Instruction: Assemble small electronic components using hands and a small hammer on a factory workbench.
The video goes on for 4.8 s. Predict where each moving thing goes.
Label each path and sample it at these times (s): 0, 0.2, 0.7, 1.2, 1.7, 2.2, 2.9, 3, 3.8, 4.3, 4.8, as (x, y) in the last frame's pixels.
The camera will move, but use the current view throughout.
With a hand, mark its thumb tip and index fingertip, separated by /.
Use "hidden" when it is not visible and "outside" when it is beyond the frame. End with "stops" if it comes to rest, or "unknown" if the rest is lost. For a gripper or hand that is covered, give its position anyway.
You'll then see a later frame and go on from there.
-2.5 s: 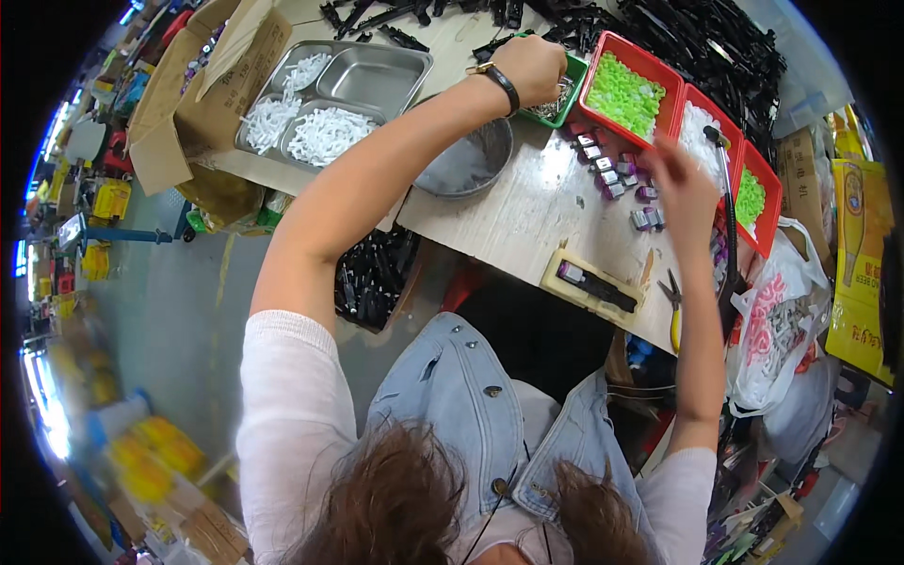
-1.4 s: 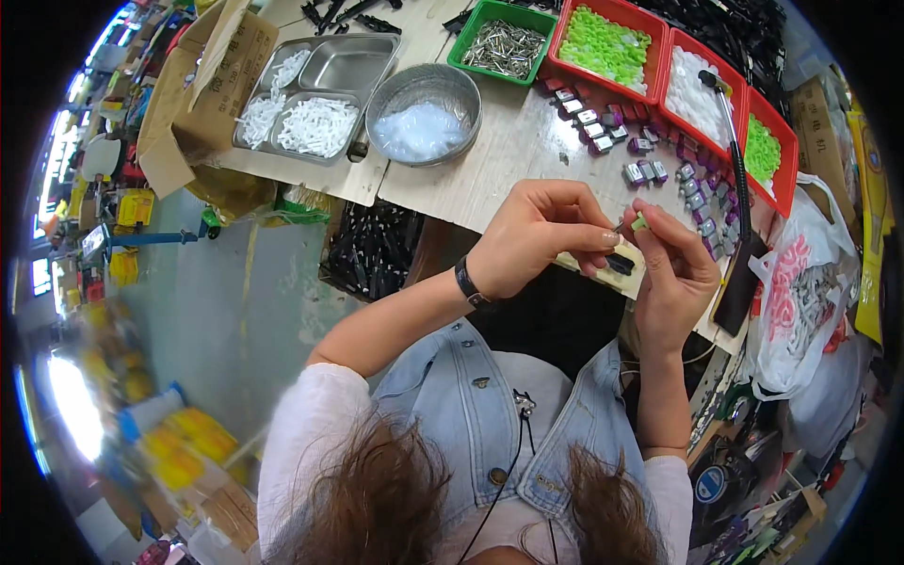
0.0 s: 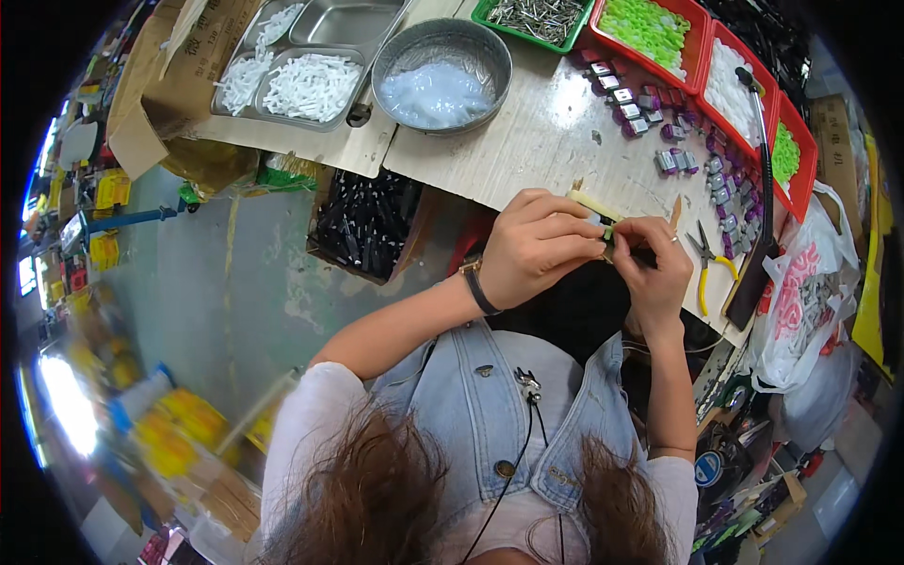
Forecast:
small white plastic piece: hidden hidden (721, 109) (692, 163) (634, 249) (622, 239) hidden hidden hidden hidden hidden
small green plastic piece: hidden hidden hidden hidden hidden hidden hidden hidden (662, 271) (635, 275) (644, 273)
left hand: (588, 256)/(595, 246) (593, 258)/(596, 247) (582, 245)/(592, 235) (642, 244)/(637, 244) (623, 273)/(621, 271) (589, 306)/(581, 297) (579, 267)/(589, 249) (576, 266)/(586, 249) (651, 286)/(653, 284) (620, 283)/(622, 279) (632, 282)/(635, 274)
right hand: (621, 236)/(626, 227) (618, 236)/(624, 227) (721, 109)/(728, 107) (680, 182)/(680, 171) (641, 258)/(649, 248) (628, 252)/(631, 240) (801, 187)/(801, 184) (794, 186)/(796, 182) (668, 284)/(670, 264) (640, 290)/(649, 272) (644, 292)/(656, 276)

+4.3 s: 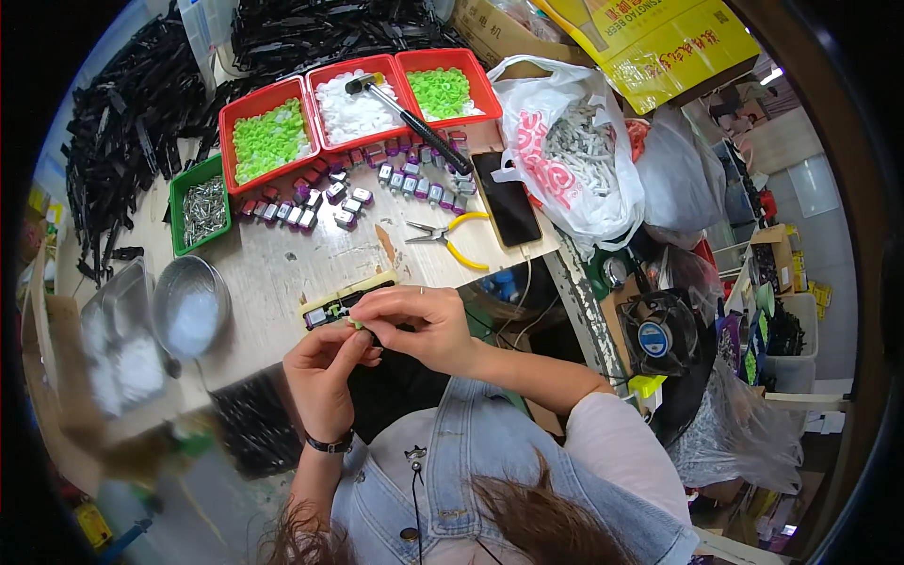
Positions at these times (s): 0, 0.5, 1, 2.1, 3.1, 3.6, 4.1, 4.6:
small green plastic piece: (356, 323) (360, 315) (383, 304) (370, 335) (352, 299) stops
left hand: (359, 336)/(360, 331) (364, 327)/(364, 319) (387, 320)/(387, 310) (378, 360)/(352, 326) (352, 353)/(347, 303) (355, 357)/(342, 306) (143, 369)/(141, 351) (134, 359)/(131, 361)
right hand: (375, 325)/(361, 312) (380, 323)/(371, 307) (407, 297)/(396, 286) (394, 330)/(382, 320) (380, 297)/(368, 290) (379, 297)/(374, 287) (412, 214)/(409, 195) (571, 92)/(571, 87)

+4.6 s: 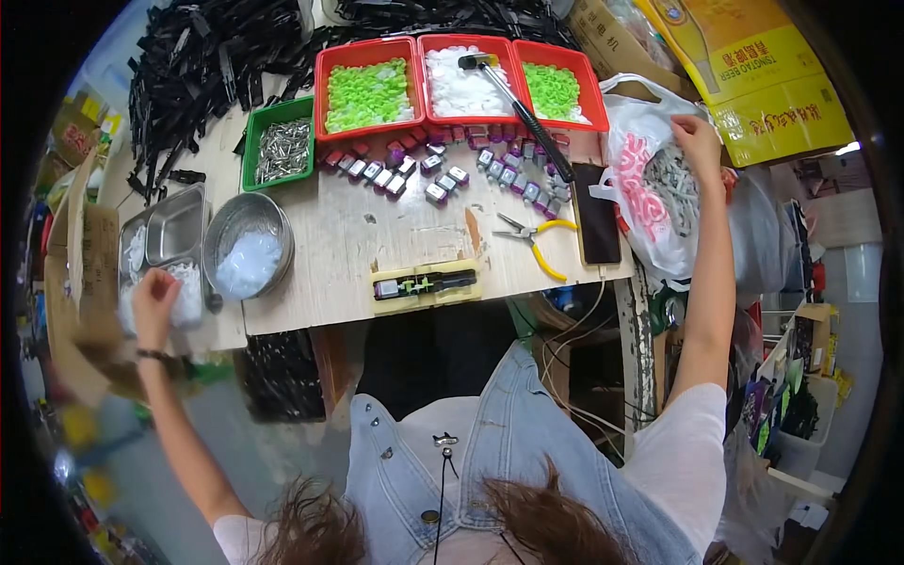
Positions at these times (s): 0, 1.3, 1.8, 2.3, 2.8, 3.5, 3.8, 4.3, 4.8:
white plastic strip: hidden hidden (608, 204) (389, 268) (360, 307) (446, 280) stops
left hand: (171, 283)/(167, 285) (215, 278)/(207, 246) (264, 254)/(264, 244) (268, 274)/(270, 261) (349, 313)/(346, 296) (434, 283)/(426, 270) (434, 293)/(438, 276) (432, 304)/(437, 275) (430, 289)/(427, 246)
right hand: (672, 125)/(673, 119) (694, 153)/(691, 149) (632, 213)/(631, 198) (419, 277)/(409, 251) (413, 305)/(400, 274) (481, 281)/(471, 263) (480, 289)/(481, 263) (496, 218)/(496, 175) (476, 21)/(467, 12)

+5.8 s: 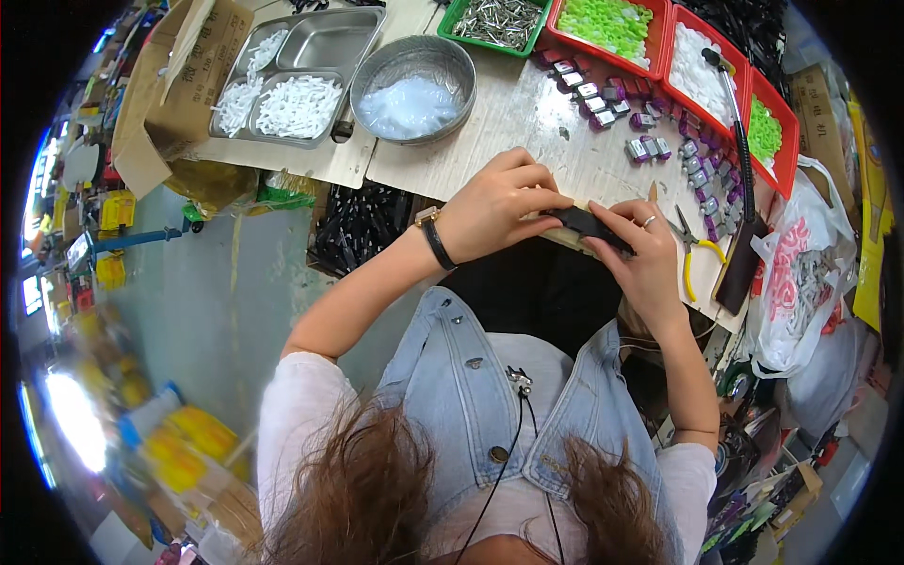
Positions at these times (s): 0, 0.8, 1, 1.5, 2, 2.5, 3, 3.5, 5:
small hammer with black handle: (737, 127) (725, 221) (735, 304) (684, 259) (745, 133) (734, 117) stops
yellow-handled pliers: (692, 246) (692, 246) (692, 246) (692, 246) (692, 246) (686, 235) (618, 200) (568, 214) (697, 246)
black plastic housing with purple tip: (598, 232) (598, 232) (598, 232) (598, 232) (598, 232) (568, 204) (533, 173) (522, 219) hidden
black plastic cover: (590, 227) (610, 237) (610, 237) (610, 237) hidden hidden hidden hidden hidden
left hand: (551, 223)/(570, 202) (580, 224)/(611, 195) (580, 221)/(609, 196) (575, 232)/(595, 183) (609, 272)/(637, 239) (533, 144)/(556, 159) (525, 178)/(544, 177) (518, 225)/(530, 219) outside
right hand: (595, 241)/(599, 207) (712, 270)/(709, 252) (696, 327)/(692, 323) (657, 298)/(668, 301) (739, 173)/(748, 163) (684, 250)/(703, 216) (621, 217)/(628, 198) (568, 227)/(572, 214) (649, 165)/(651, 147)

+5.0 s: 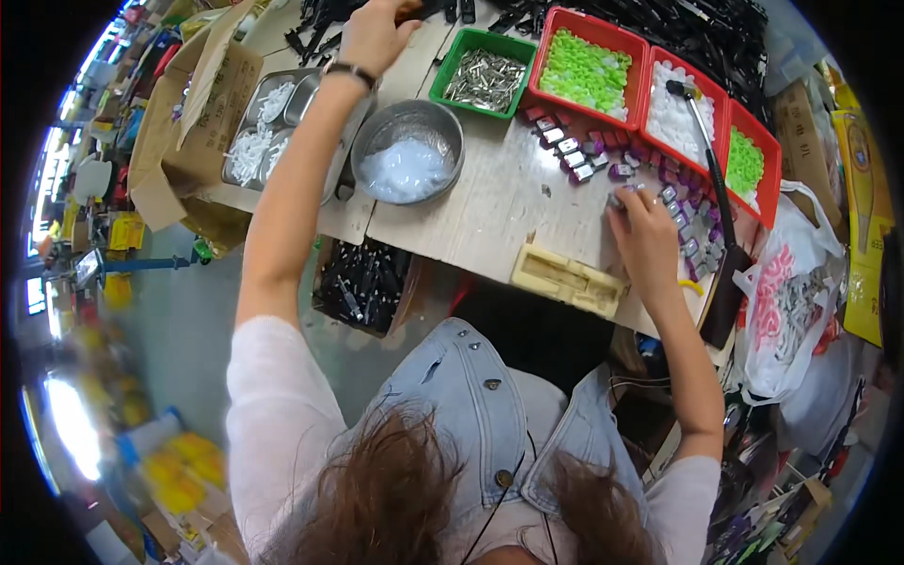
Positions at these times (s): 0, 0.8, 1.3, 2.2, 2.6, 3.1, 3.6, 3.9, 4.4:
black plastic housing shell: hidden (583, 287) (559, 272) stops
small purple and silver component: (617, 201) (642, 216) (555, 256) (535, 265) stops
small green plastic piece: hidden hidden hidden hidden (570, 109) (545, 296) (548, 293) (533, 311) (569, 303)
left hand: (422, 27)/(424, 23) (535, 275)/(558, 242) (478, 83)/(472, 81) (480, 73)/(475, 68) (516, 184)/(513, 180) (524, 320)/(526, 312) (522, 327)/(526, 324) (511, 344)/(515, 338) (534, 343)/(529, 330)
right hand: (625, 213)/(625, 196) (640, 216)/(645, 200) (566, 264)/(565, 245) (591, 76)/(592, 68) (580, 138)/(583, 124) (546, 304)/(543, 293) (560, 294)/(556, 285) (548, 314)/(544, 307) (571, 305)/(572, 297)

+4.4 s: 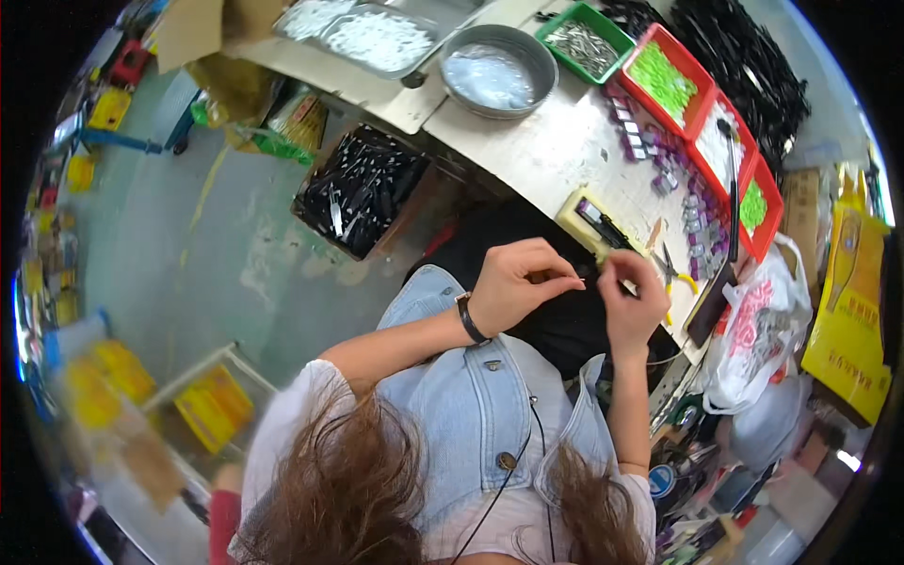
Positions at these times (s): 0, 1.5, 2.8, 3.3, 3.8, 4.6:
small green plastic piece: (603, 260) hidden (605, 228) stops
left hand: (572, 283)/(571, 269) (614, 302)/(606, 290) (592, 257)/(579, 240) (596, 261)/(604, 251) (586, 250)/(595, 245) (581, 258)/(588, 250)
right hand: (607, 261)/(614, 254) (728, 154)/(734, 151) (609, 265)/(616, 250) (612, 252)/(617, 240) (768, 245)/(770, 241) (747, 216)/(751, 211)

